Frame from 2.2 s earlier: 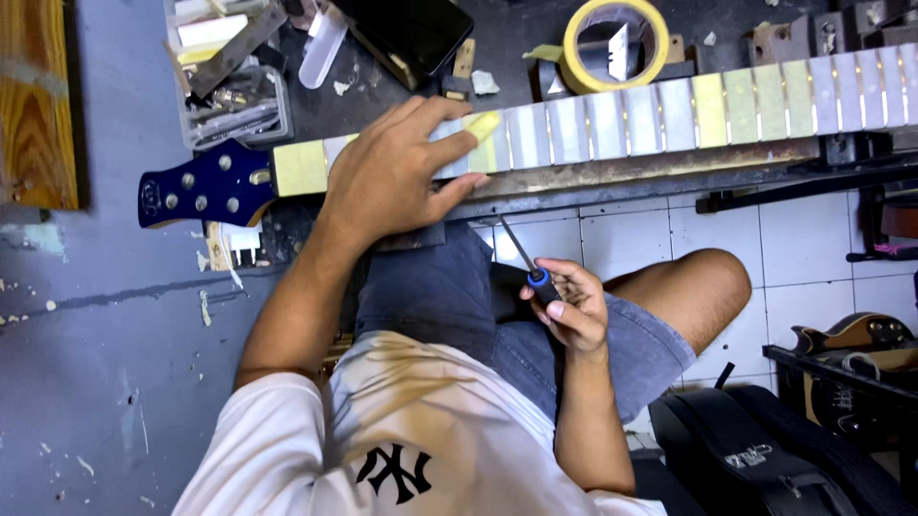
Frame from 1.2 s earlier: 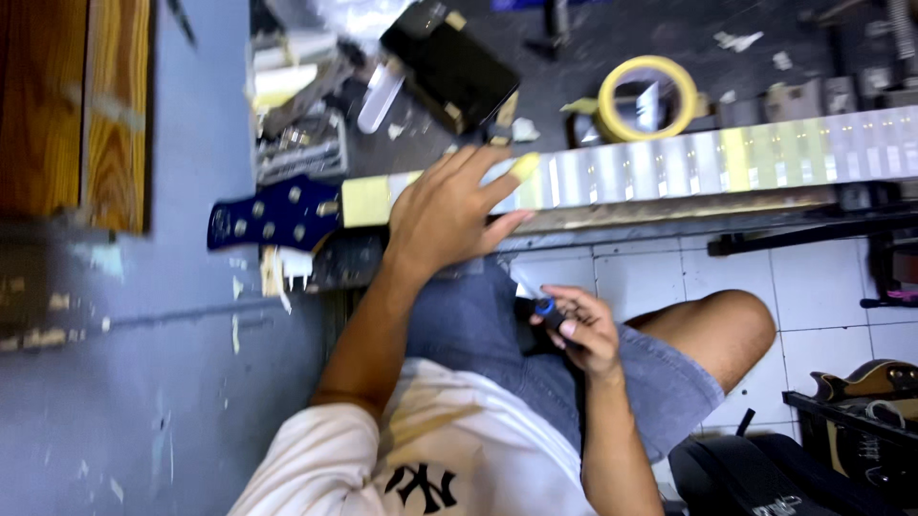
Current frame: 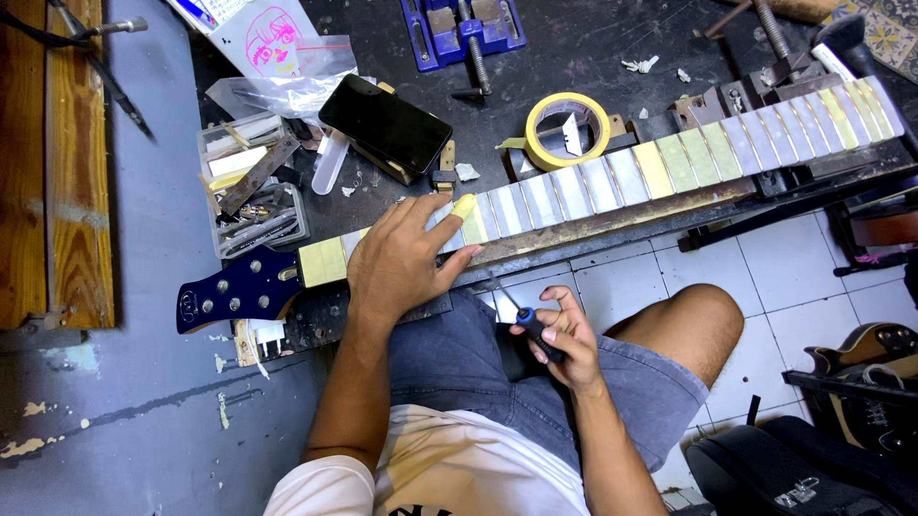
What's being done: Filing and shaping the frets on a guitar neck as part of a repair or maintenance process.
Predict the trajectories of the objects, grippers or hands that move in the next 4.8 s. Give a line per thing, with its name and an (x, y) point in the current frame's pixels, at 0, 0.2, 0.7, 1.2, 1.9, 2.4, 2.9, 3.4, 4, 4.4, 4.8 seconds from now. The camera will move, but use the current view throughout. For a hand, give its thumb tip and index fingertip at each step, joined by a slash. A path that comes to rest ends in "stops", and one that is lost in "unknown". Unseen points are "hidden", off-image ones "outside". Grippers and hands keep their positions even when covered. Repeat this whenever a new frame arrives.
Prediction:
fret file with black and blue handle: (521, 311) (532, 297) (526, 290) (527, 295) (519, 288) (522, 288) (522, 290) (520, 285) (514, 284) (520, 292) (523, 297)
left hand: (479, 248)/(453, 228) (477, 248)/(456, 225) (477, 247)/(458, 225) (480, 245)/(459, 226) (481, 244)/(463, 220) (482, 245)/(464, 219) (485, 244)/(468, 217) (484, 248)/(466, 219) (481, 246)/(467, 218) (483, 245)/(472, 212) (482, 249)/(472, 210)
right hand: (544, 332)/(545, 303) (554, 325)/(546, 297) (550, 318)/(541, 298) (549, 320)/(540, 303) (540, 310)/(531, 297) (541, 310)/(534, 297) (543, 311)/(533, 297) (528, 275)/(522, 270) (536, 308)/(526, 296) (540, 314)/(531, 299) (543, 318)/(534, 303)

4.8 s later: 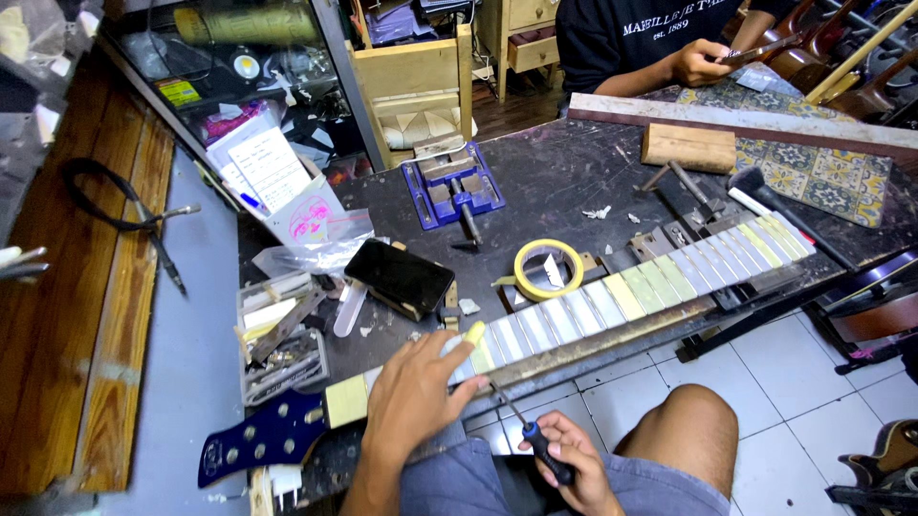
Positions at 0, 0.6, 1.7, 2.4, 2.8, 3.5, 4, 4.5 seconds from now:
fret file with black and blue handle: (525, 424) (511, 493) (531, 438) (529, 424) (522, 403) (521, 407) (513, 394) (504, 368)
left hand: (482, 380)/(470, 346) (472, 384)/(469, 349) (472, 379)/(465, 369) (461, 378)/(488, 372) (452, 381)/(494, 365) (452, 379)/(490, 364) (453, 386)/(489, 362) (463, 364)/(488, 354)
right hand: (547, 444)/(537, 430) (536, 507)/(517, 492) (545, 493)/(553, 459) (544, 471)/(545, 431) (534, 451)/(537, 410) (532, 449)/(534, 407) (521, 460)/(519, 407) (515, 450)/(509, 380)

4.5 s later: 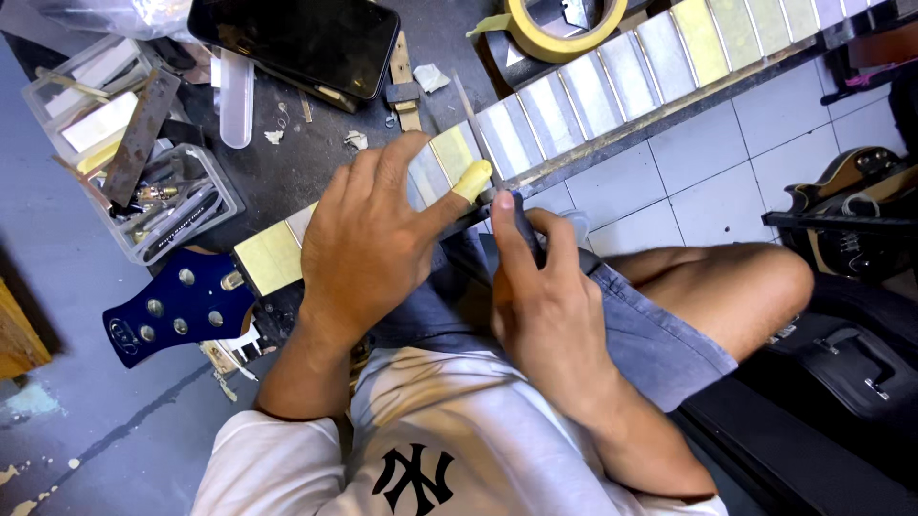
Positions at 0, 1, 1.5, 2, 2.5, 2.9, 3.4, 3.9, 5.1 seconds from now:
fret file with black and blue handle: (498, 183) (558, 229) (538, 250) (533, 238) (532, 201) (531, 240) (509, 187) (511, 184) (509, 201)
left hand: (440, 195)/(479, 175) (444, 214)/(463, 200) (446, 199)/(491, 182) (410, 205)/(489, 178) (432, 214)/(474, 198) (419, 214)/(483, 181) (423, 212)/(480, 177) (423, 219)/(481, 182) (422, 221)/(481, 184)
right hand: (516, 286)/(507, 203) (568, 293)/(580, 239) (574, 302)/(564, 257) (551, 289)/(546, 245) (560, 263)/(554, 211) (546, 296)/(541, 249) (524, 264)/(521, 201) (536, 253)/(531, 196) (528, 273)/(527, 213)

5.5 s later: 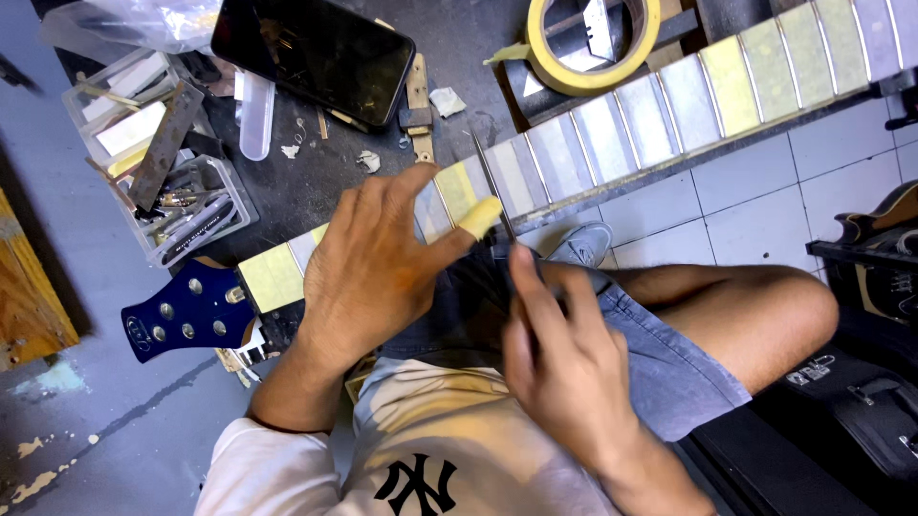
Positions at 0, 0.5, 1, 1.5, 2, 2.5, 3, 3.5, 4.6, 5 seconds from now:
fret file with black and blue handle: (514, 245) (506, 229) (516, 248) (528, 251) (534, 312) (535, 288) (527, 293) (546, 284) (501, 248) (532, 295)
left hand: (421, 249)/(479, 218) (418, 240)/(477, 212) (440, 244)/(474, 228) (433, 248)/(447, 253) (429, 245)/(478, 231) (411, 250)/(479, 229) (417, 236)/(487, 216) (430, 246)/(455, 246) (444, 238)/(462, 242) (436, 235)/(475, 236)
right hand: (525, 319)/(522, 262) (520, 295)/(521, 230) (536, 320)/(539, 258) (551, 315)/(549, 253) (547, 368)/(548, 321) (558, 357)/(562, 303) (536, 350)/(539, 304) (553, 352)/(559, 302) (515, 328)/(506, 261) (535, 368)/(539, 313)

